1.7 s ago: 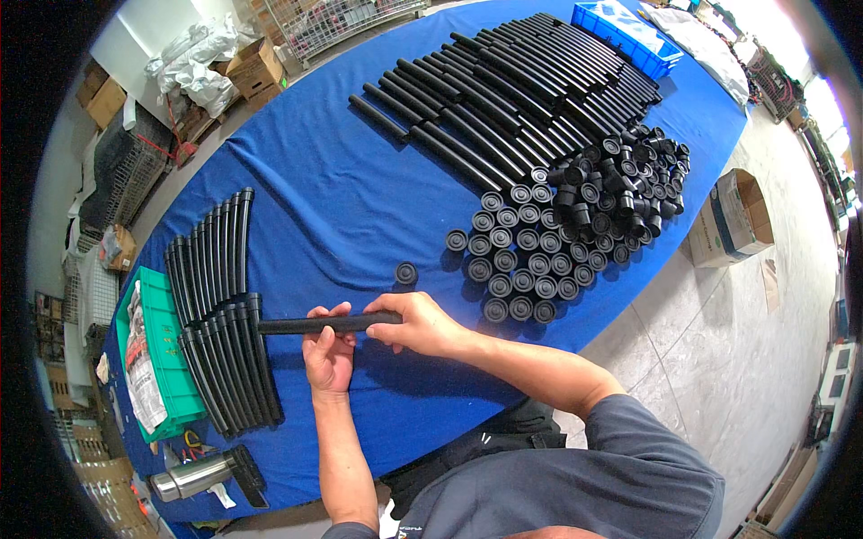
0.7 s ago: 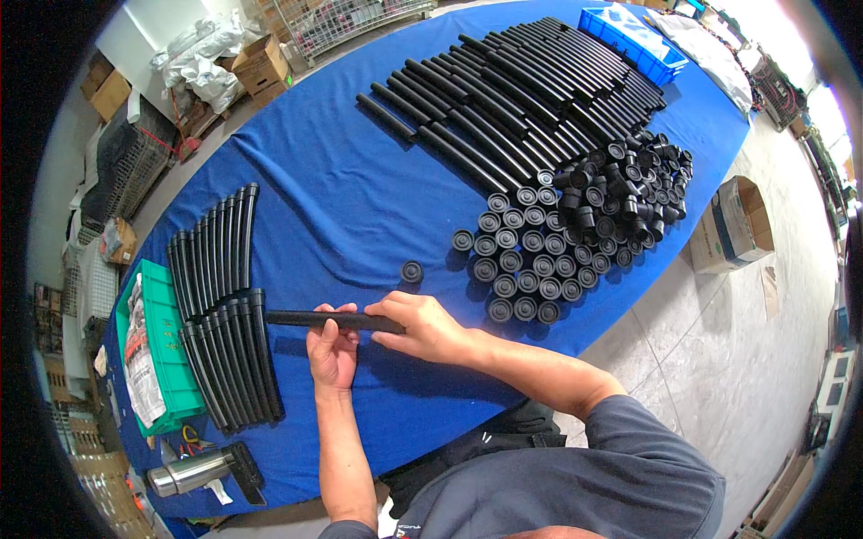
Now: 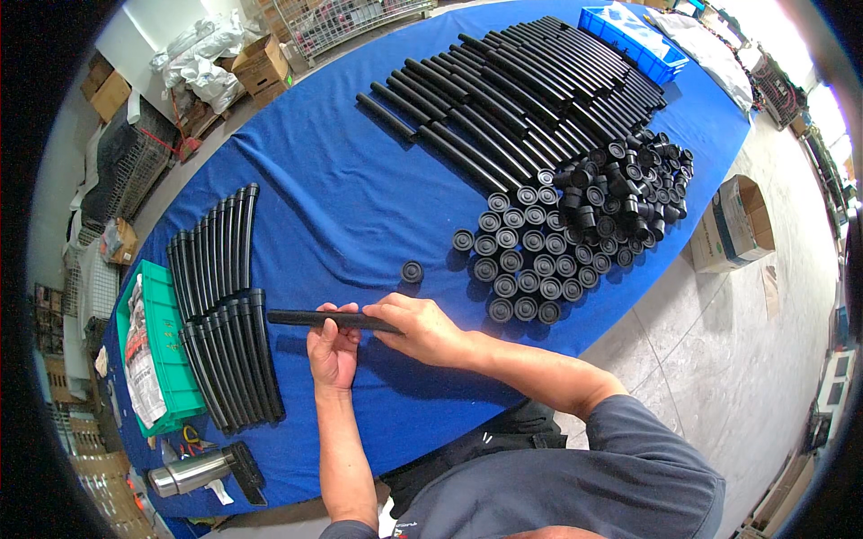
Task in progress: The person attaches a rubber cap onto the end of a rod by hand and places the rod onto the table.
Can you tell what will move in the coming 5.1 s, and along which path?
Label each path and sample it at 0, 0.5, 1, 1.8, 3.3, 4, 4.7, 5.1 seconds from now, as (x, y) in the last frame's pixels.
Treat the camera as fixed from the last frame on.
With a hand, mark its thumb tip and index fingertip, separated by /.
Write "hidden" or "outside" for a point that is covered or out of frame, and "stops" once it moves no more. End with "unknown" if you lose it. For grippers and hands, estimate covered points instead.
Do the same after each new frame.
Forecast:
black rod: (338, 319) (338, 319) (340, 319) (325, 330) (195, 380) (199, 390) stops
left hand: (329, 322)/(331, 305) (329, 324)/(330, 305) (328, 323)/(328, 304) (297, 345)/(273, 332) (217, 368)/(206, 368) (229, 377)/(211, 375) outside/(588, 464) outside/(598, 480)
right hand: (378, 335)/(367, 309) (376, 334)/(367, 303) (379, 333)/(371, 308) (391, 318)/(382, 306) (383, 346)/(370, 322) (383, 346)/(374, 331) (376, 362)/(369, 348) (380, 353)/(375, 341)

